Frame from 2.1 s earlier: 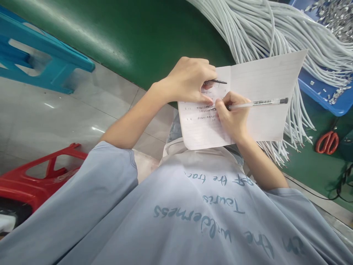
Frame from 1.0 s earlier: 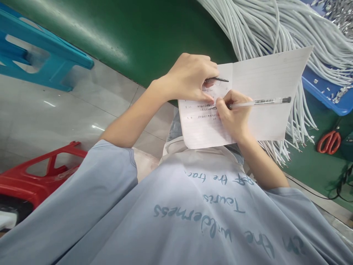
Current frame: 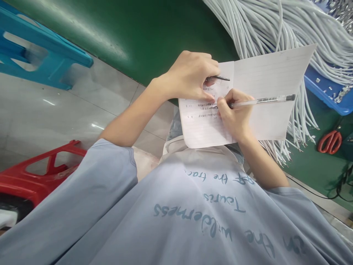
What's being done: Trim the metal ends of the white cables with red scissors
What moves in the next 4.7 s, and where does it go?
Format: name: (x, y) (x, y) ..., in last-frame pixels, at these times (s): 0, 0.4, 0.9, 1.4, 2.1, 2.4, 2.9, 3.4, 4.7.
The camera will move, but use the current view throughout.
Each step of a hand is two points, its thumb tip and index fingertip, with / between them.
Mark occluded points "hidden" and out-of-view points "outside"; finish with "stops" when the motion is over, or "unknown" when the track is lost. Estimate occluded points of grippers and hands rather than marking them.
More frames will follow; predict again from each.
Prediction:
clear pen with black grip: (256, 102) (257, 101) (262, 106) (271, 104) (286, 111) outside (340, 199) (324, 191) (256, 170)
black pen cap: (220, 78) (221, 78) (218, 77) (217, 74) (212, 67) (210, 11) (269, 163) (271, 172) (224, 168)
left hand: (213, 98)/(200, 87) (212, 98)/(200, 87) (210, 96)/(203, 88) (209, 97)/(202, 84) (214, 89)/(204, 81) (219, 2)/(198, 30) (265, 161)/(252, 151) (259, 166)/(250, 158) (229, 179)/(228, 181)
right hand: (218, 98)/(226, 111) (220, 97)/(228, 110) (228, 91)/(234, 109) (242, 81)/(239, 101) (275, 82)/(261, 91) outside (317, 167)/(297, 173) (298, 167)/(275, 172) (251, 160)/(232, 166)

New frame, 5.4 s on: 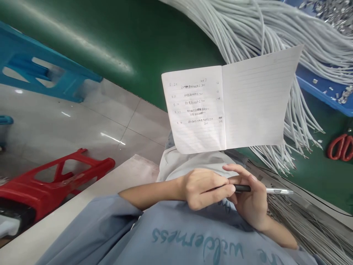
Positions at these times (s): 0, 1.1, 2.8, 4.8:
paper notebook: (226, 106) (223, 111) (240, 113) outside
clear pen with black grip: (259, 190) (230, 120) hidden hidden
black pen cap: (227, 188) (225, 94) hidden hidden
left hand: (228, 193)/(238, 196) (190, 145)/(182, 129) (220, 159)/(224, 132) outside
right hand: (249, 173)/(222, 170) (272, 119)/(279, 101) (280, 121)/(250, 112) (280, 181)/(272, 175)

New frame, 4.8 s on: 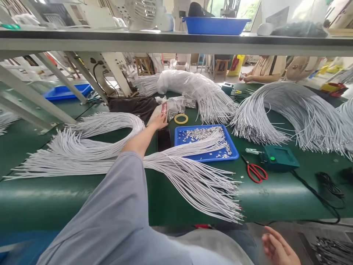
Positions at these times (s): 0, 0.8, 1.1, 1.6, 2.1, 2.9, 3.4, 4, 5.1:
red-handled scissors: (254, 170) (254, 170) (255, 167) (262, 167) (267, 170) (276, 160) (256, 121) (240, 130) (240, 131)
white cable: hidden hidden hidden hidden (194, 161) (225, 143) (232, 146) (218, 133) (222, 135)
left hand: (169, 122)/(167, 116) (173, 127)/(173, 130) (198, 167)/(199, 158) (203, 179)/(201, 171) (194, 168)/(197, 163) (220, 147)/(218, 151) (230, 146)/(229, 152) (222, 134)/(221, 140) (225, 138)/(224, 140)
right hand: (266, 232)/(265, 228) (275, 194)/(270, 191) (258, 171)/(256, 164) (261, 173)/(260, 162) (259, 170)/(264, 165) (266, 153)/(273, 150) (242, 124)/(249, 117) (223, 134)/(231, 126) (223, 134)/(233, 129)

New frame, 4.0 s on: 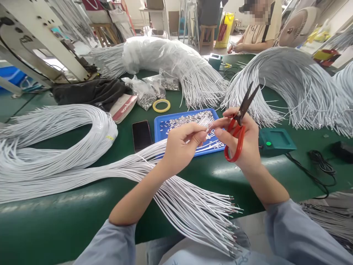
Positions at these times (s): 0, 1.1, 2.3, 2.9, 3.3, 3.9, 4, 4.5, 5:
red-handled scissors: (238, 124) (238, 127) (217, 135) (218, 135) (219, 137) (251, 128) (248, 129) (240, 129) (237, 134)
white cable: (205, 130) (211, 132) (196, 125) (198, 126) (197, 124) (214, 135) stops
left hand: (211, 132)/(210, 138) (215, 136)/(214, 138) (202, 127)/(207, 129) (205, 130)/(211, 134) (200, 126)/(202, 129) (218, 140)/(216, 143) (218, 140)/(216, 143) (222, 141)/(218, 141) (223, 141)/(214, 145)
right hand: (213, 131)/(224, 118) (212, 133)/(226, 123) (205, 140)/(201, 124) (204, 144)/(202, 125) (206, 142)/(204, 124) (218, 135)/(230, 125) (218, 135)/(230, 126) (215, 134)/(226, 125) (219, 132)/(227, 128)

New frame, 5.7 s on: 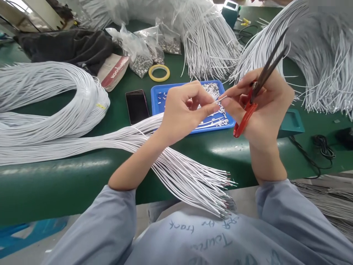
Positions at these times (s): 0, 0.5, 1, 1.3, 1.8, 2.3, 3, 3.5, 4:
red-handled scissors: (253, 97) (251, 87) (227, 98) (227, 96) (234, 91) (246, 79) (266, 72) (264, 95) (262, 100)
white cable: (216, 102) (203, 128) (233, 166) (212, 153) stops
white cable: hidden hidden hidden hidden hidden (201, 115) (228, 117) (222, 106) (213, 102)
left hand: (229, 106)/(211, 111) (240, 109)/(220, 120) (238, 169)/(239, 173) (214, 136)/(212, 140) (184, 125)/(186, 128) (200, 119)/(196, 124) (234, 123)/(232, 128) (228, 115)/(225, 120) (220, 106)/(219, 111)
right hand: (220, 101)/(235, 94) (220, 95)/(238, 89) (226, 98)/(222, 93) (227, 100)/(223, 95) (231, 94)/(228, 87) (233, 81)/(240, 78) (236, 80)/(247, 69) (226, 111)/(240, 92) (230, 100)/(236, 82)

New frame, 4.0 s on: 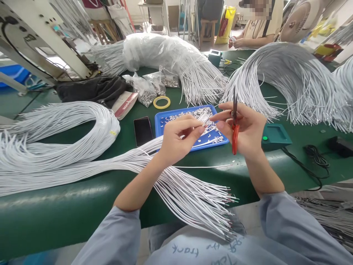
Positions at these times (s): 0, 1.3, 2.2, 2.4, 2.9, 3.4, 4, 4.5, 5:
red-handled scissors: (235, 124) (218, 133) (217, 131) (219, 123) (231, 128) (230, 131) (234, 122) stops
white cable: (203, 126) (196, 121) (196, 122) (188, 113) (207, 129) (207, 131) (207, 127) stops
left hand: (208, 129)/(209, 132) (206, 125)/(206, 131) (202, 124)/(203, 129) (193, 115)/(193, 118) (214, 131)/(207, 135) (219, 136)/(205, 138) (212, 130)/(210, 135) (211, 131)/(209, 135) (209, 130)/(206, 135)
right hand: (213, 125)/(217, 112) (202, 138)/(199, 122) (202, 136)/(199, 122) (205, 128)/(205, 117) (208, 128)/(217, 121) (211, 131)/(219, 127) (211, 124)/(222, 121) (209, 127)/(221, 121) (212, 128)/(223, 121)

